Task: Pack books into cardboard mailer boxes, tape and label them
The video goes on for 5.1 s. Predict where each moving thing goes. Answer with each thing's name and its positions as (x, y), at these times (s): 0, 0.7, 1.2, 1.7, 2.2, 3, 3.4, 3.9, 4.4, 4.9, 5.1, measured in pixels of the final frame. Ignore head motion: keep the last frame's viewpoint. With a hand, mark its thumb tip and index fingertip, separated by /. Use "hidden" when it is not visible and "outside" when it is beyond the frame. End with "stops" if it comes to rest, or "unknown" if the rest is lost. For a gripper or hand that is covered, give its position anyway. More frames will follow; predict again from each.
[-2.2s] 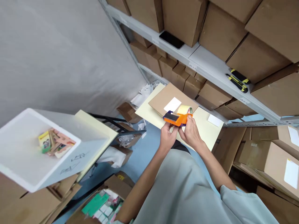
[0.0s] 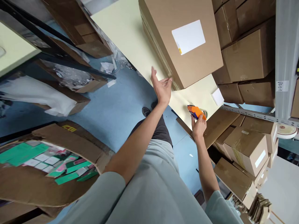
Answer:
orange and blue tape dispenser: (197, 113) (174, 105) (193, 103) (207, 87) (187, 91) (219, 103) (204, 90) (201, 87) (204, 109) (198, 85) (194, 84)
flat cardboard mailer box: (183, 37) (187, 28) (191, 28) (195, 44) (205, 46) (196, 42) (197, 49) (192, 46) (186, 45) (193, 51) (189, 47)
left hand: (171, 76)/(163, 68) (173, 43)/(157, 20) (178, 40)/(156, 22) (183, 47)/(165, 23) (208, 64)/(207, 48) (205, 86)/(203, 87) (191, 102)/(188, 103) (211, 73)/(209, 73) (192, 90)/(189, 91) (189, 101)/(189, 100) (202, 60)/(204, 51)
right hand: (192, 115)/(198, 115) (173, 110)/(176, 109) (194, 108)/(196, 108) (208, 91)/(207, 91) (192, 94)/(187, 91) (219, 105)/(217, 105) (208, 94)/(204, 92) (203, 91)/(198, 91) (205, 111)/(201, 109) (202, 88)/(198, 85) (198, 89)/(194, 87)

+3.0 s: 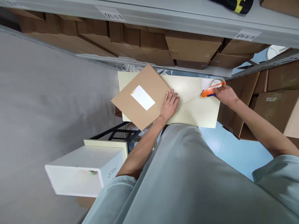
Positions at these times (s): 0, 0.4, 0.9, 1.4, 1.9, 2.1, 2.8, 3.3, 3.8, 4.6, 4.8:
orange and blue tape dispenser: (213, 90) (187, 95) (181, 98) (202, 106) (177, 99) (175, 101) (194, 107) (185, 91) (179, 102) (190, 91) (185, 93)
flat cardboard mailer box: (143, 98) (146, 101) (143, 102) (141, 105) (145, 107) (141, 108) (139, 105) (143, 101) (139, 101) (146, 103) (144, 102)
left hand: (178, 102)/(180, 100) (177, 123)/(176, 124) (174, 89)/(175, 86) (173, 113)/(174, 112) (173, 126)/(174, 123) (158, 93)/(155, 85) (166, 106)/(171, 100) (173, 123)/(176, 121) (172, 92)/(172, 90) (178, 125)/(178, 124) (170, 101)/(167, 93)
right hand: (212, 93)/(213, 92) (192, 96)/(190, 95) (184, 101)/(182, 101) (203, 109)/(200, 108) (181, 99)/(179, 98) (180, 103)/(177, 101) (199, 109)/(197, 108) (190, 93)/(188, 92) (181, 106)/(180, 105) (193, 94)/(193, 92) (188, 96)/(188, 93)

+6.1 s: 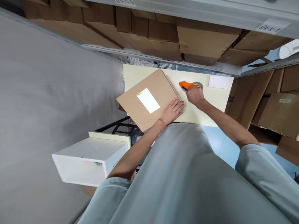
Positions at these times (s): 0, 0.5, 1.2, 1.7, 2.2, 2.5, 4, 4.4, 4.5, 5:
orange and blue tape dispenser: (190, 86) (184, 80) outside outside hidden hidden outside stops
flat cardboard mailer box: (148, 100) (142, 103) (117, 119) (134, 111) (155, 99) (156, 98) (151, 101) (165, 99) (170, 99) (170, 97)
left hand: (182, 112)/(185, 105) (178, 106)/(177, 95) (153, 24)/outside (159, 97)/(153, 82) (177, 105)/(172, 95) (177, 105)/(172, 94) (128, 119)/(138, 114) unknown
right hand: (188, 88)/(191, 88) (181, 91)/(184, 81) outside outside (189, 109)/(187, 104) (182, 98)/(177, 95) (183, 103)/(183, 97) (191, 116)/(189, 109) (194, 118)/(192, 111) (196, 116)/(194, 109)

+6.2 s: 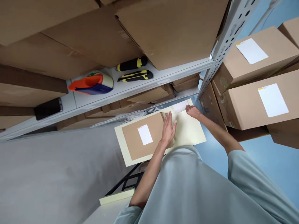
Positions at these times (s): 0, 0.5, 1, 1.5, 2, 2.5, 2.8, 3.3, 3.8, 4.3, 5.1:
white shipping label: (180, 107) (178, 107) (171, 110) (172, 112) (152, 144) (115, 183) (86, 187) (84, 184) (94, 177) (97, 182) (102, 190)
left hand: (175, 121)/(171, 112) (179, 110)/(179, 102) (172, 113)/(169, 107) (175, 117)/(169, 110) (145, 149)/(147, 138) (104, 171)/(117, 165) (96, 198)/(111, 186) (90, 203)/(102, 194) (97, 197)/(107, 189) (119, 180)/(124, 177) (111, 185)/(114, 184)
right hand: (188, 111)/(184, 109) (181, 108)/(180, 101) (177, 111)/(174, 105) (176, 112)/(175, 105) (169, 114)/(172, 112) (122, 176)/(141, 169) (94, 184)/(120, 176) (92, 181)/(116, 174) (102, 174)/(123, 168) (109, 188)/(122, 178) (117, 176)/(122, 175)

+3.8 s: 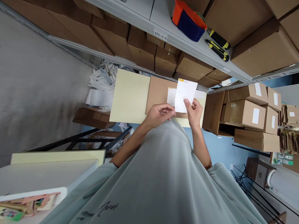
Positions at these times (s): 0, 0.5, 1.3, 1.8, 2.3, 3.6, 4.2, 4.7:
white shipping label: (185, 96) (182, 101) (172, 112) (169, 107) (172, 104) (182, 106) (176, 106) (174, 100)
left hand: (178, 113)/(174, 114) (186, 112)/(185, 113) (169, 114)/(169, 115) (87, 80)/(90, 87) (113, 67)/(108, 61) (180, 106)/(175, 108) (173, 106)/(169, 108) (169, 100)/(168, 102)
right hand: (185, 98)/(186, 106) (188, 111)/(187, 112) (175, 110)/(175, 112) (180, 111)/(182, 115) (179, 110)/(179, 112) (187, 107)/(186, 110) (181, 112)/(180, 114) (180, 101)/(180, 104)

